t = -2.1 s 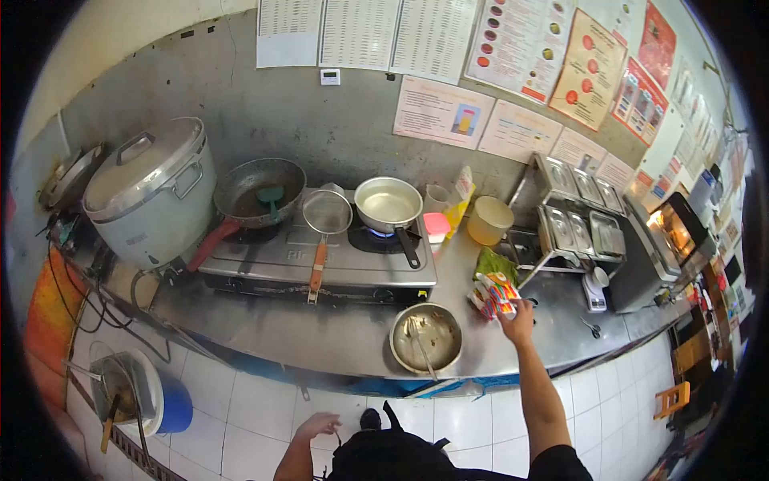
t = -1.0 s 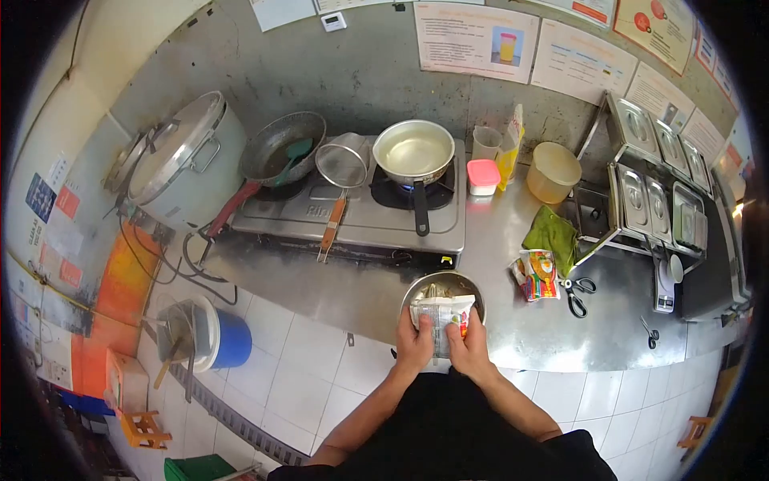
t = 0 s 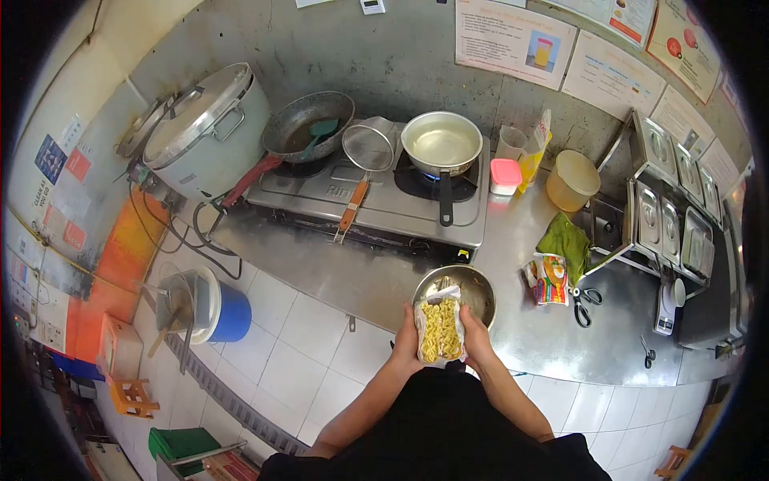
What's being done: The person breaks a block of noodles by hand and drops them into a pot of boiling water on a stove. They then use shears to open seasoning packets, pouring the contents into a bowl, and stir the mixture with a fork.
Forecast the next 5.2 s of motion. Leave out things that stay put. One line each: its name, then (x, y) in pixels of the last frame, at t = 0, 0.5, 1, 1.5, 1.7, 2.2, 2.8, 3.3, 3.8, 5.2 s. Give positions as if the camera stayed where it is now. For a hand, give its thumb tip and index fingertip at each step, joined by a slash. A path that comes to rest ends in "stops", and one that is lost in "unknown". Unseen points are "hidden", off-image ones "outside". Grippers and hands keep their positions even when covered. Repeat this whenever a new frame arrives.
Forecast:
instant noodle packet wrapper: (440, 325) (439, 323) (440, 317) (431, 313) (437, 323) (431, 316) (423, 181) (451, 116) (441, 116) (383, 296)
block of instant noodles: (439, 331) (448, 333) (442, 323) (430, 320) (444, 331) (438, 315) (429, 176) hidden hidden (453, 145)
foil seasoning sachets: hidden hidden hidden hidden hidden (450, 326) (528, 316) (538, 345) (539, 349) (515, 315)
left hand: (406, 303)/(443, 303) (414, 297)/(446, 300) (410, 292)/(447, 295) (394, 292)/(429, 292) (410, 295)/(442, 297) (403, 294)/(434, 294) (386, 153)/(423, 151) (449, 90)/(439, 94) (443, 92)/(436, 96) (366, 280)/(363, 275)
right hand: (462, 304)/(443, 307) (455, 315)/(449, 299) (456, 313)/(456, 298) (495, 298)/(491, 286) (450, 315)/(449, 300) (455, 319)/(456, 309) (542, 318)/(538, 319) (550, 347)/(548, 353) (553, 352)/(550, 360) (538, 321)/(540, 311)

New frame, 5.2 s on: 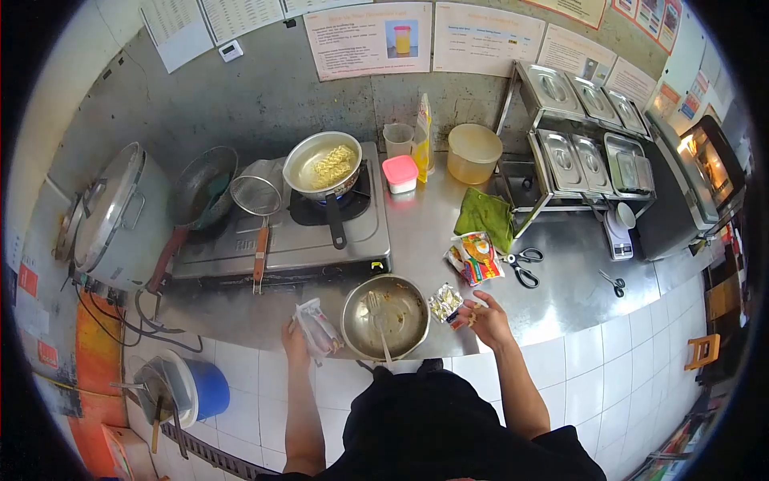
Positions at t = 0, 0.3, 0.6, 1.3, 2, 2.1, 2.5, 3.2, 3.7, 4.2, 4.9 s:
instant noodle packet wrapper: (478, 256) (478, 256) (478, 256) (478, 256) (485, 279) (489, 289) (460, 319) (464, 314) (454, 307) (453, 306) (428, 279)
block of instant noodles: hidden hidden hidden hidden hidden hidden hidden (468, 316) (467, 309) (463, 307) (439, 278)
small piece of dry noodle: hidden (477, 354) (519, 442) (498, 306) (493, 312) stops
left hand: (297, 320)/(294, 315) (287, 317)/(270, 313) (286, 319)/(269, 312) (473, 295)/(462, 272) (497, 308)/(479, 286) (487, 320)/(473, 295) (454, 313)/(456, 313) (448, 293)/(471, 293) (441, 287)/(460, 289) (435, 284)/(456, 286) (402, 265)/(437, 252)
right hand: (475, 304)/(475, 293) (485, 341)/(468, 320) (533, 441)/(501, 413) (505, 307)/(504, 303) (514, 281)/(494, 277) (516, 281)/(507, 271) (482, 315)/(485, 300) (493, 289)/(474, 290) (486, 302)/(484, 282) (475, 309)/(469, 291) (524, 265)/(523, 259)

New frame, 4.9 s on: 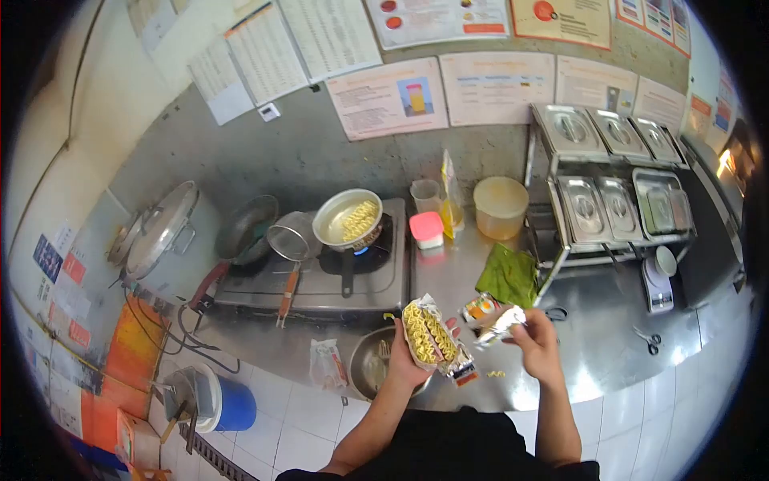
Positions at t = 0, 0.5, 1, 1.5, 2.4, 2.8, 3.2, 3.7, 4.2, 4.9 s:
instant noodle packet wrapper: (430, 333) (339, 200) (336, 199) (334, 197) (332, 201) (332, 195) (407, 250) (482, 357) (470, 353) (467, 352)
block of instant noodles: (429, 333) (381, 262) (343, 201) (346, 203) (342, 216) stops
foil seasoning sachets: (501, 325) (514, 360) (521, 360) (520, 362) (519, 363) (519, 362) (537, 367) (531, 353) (530, 351) (529, 347)
left hand: (395, 318)/(433, 308) (334, 180)/(323, 186) (333, 182)/(325, 190) (329, 181)/(320, 182) (333, 179)/(325, 172) (333, 174)/(327, 170) (407, 215)/(411, 213) (487, 333)/(485, 329) (474, 327)/(472, 317) (442, 370)/(442, 356)
right hand: (513, 327)/(513, 321) (527, 354)/(526, 354) (536, 356)/(534, 354) (534, 358)/(530, 355) (533, 359)/(529, 354) (532, 359)/(529, 356) (547, 361)/(548, 362) (532, 354)/(539, 346) (491, 329)/(497, 324) (476, 330)/(485, 291)

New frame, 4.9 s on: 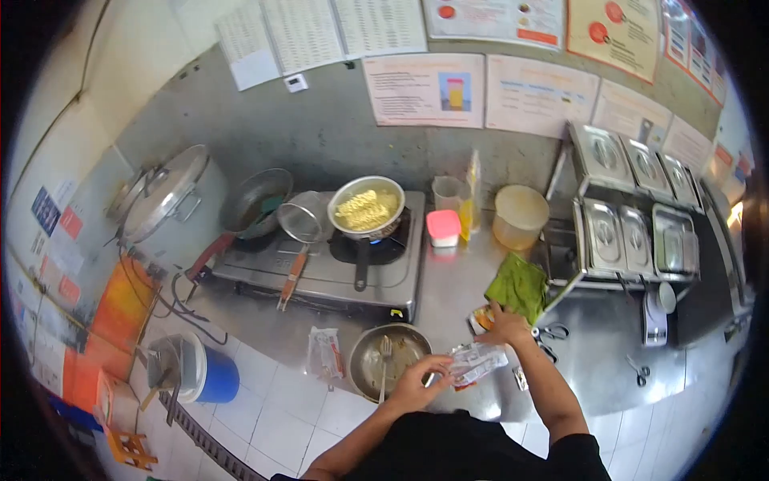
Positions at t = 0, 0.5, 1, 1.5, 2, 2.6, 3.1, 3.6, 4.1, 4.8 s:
instant noodle packet wrapper: (476, 362) (479, 318) (463, 305) stops
instant noodle packet wrapper: (483, 319) (513, 293) (494, 356) (470, 381) (470, 377) (468, 367) (462, 367) (458, 357) (455, 350) (368, 206)
block of instant noodles: hidden hidden hidden hidden (467, 381) (471, 372) (467, 372) (458, 357) (456, 350) (379, 200)
foil seasoning sachets: hidden hidden hidden hidden hidden hidden hidden (506, 348) (499, 385) (540, 344)
left hand: (450, 378)/(451, 364) (480, 340)/(468, 316) (483, 344)/(485, 335) (464, 364)/(466, 366) (456, 349)/(480, 356) (451, 343)/(471, 350) (442, 341)/(465, 348) (433, 331)/(464, 333) (432, 324)/(465, 326) (337, 175)/(375, 177)
right hand: (482, 338)/(495, 300) (515, 304)/(529, 268) (512, 346)/(511, 335) (487, 373)/(488, 371) (503, 360)/(479, 360) (488, 371)/(489, 353) (477, 378)/(480, 362) (508, 347)/(509, 336) (477, 358)/(478, 352) (552, 337)/(552, 339)

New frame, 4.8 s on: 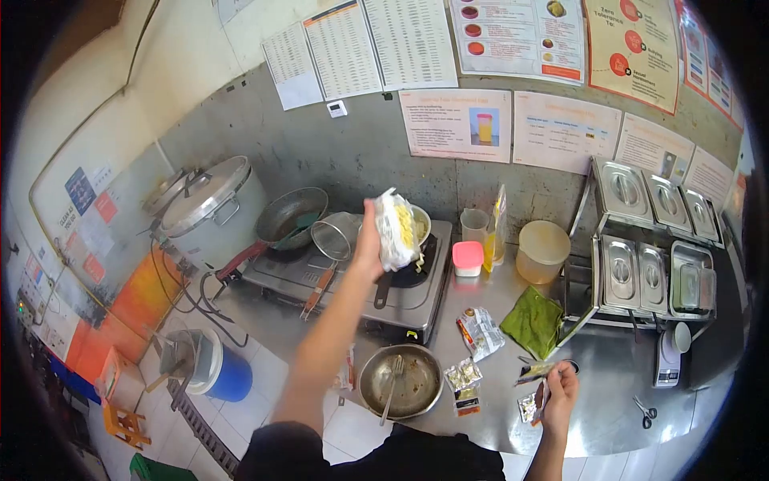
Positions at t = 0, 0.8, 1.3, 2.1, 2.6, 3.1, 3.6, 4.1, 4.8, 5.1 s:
instant noodle packet wrapper: (395, 231) (386, 205) (394, 199) (387, 392) (372, 394) (370, 387) (458, 388) (481, 383) (468, 384) (468, 384)
block of instant noodles: (405, 226) (393, 227) (385, 228) stops
foil seasoning sachets: (537, 372) (532, 395) (529, 396) (513, 373) stops
metal fork: (392, 387) (392, 387) (392, 387) (392, 387) (392, 387) (392, 387) (392, 387) (389, 380) (388, 375) (405, 239)
left hand: (367, 200)/(402, 205) (390, 189)/(382, 191) (401, 182)/(390, 186) (356, 373)/(374, 367) (338, 381)/(355, 373) (339, 374)/(349, 365) (445, 376)/(451, 368) (393, 413)/(378, 411) (359, 409)/(358, 410) (313, 419)/(323, 429)
right hand: (554, 369)/(553, 371) (550, 392)/(549, 397) (547, 393)/(547, 398) (434, 293)/(431, 284) (427, 288)/(427, 283) (412, 218)/(413, 213) (473, 396)/(479, 371) (463, 410)/(469, 394) (400, 395)/(400, 390) (405, 246)/(401, 242)

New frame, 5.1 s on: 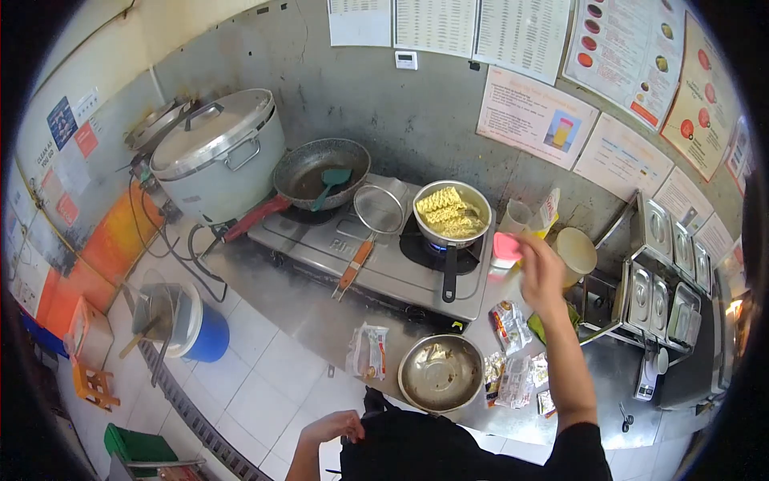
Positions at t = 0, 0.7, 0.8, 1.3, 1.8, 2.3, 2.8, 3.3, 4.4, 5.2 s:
metal fork: (509, 238) (451, 201) (457, 192) (457, 188) (468, 201) (468, 193) (467, 194) (469, 213) (469, 211) (449, 371)
left hand: (350, 418)/(357, 426) (326, 428)/(334, 434) (323, 422)/(329, 425) (325, 426)/(333, 433) (321, 418)/(330, 425) (326, 422)/(334, 428) (325, 418)/(335, 426) (326, 418)/(336, 425) (326, 418)/(333, 424) (344, 375)/(336, 362)
right hand: (522, 251)/(517, 244) (466, 202)/(465, 199) (467, 185)/(463, 182) (460, 181)/(459, 176) (480, 189)/(479, 190) (483, 188)/(483, 189) (481, 187)/(481, 187) (485, 216)/(484, 214) (489, 200)/(489, 200) (488, 390)/(482, 389)

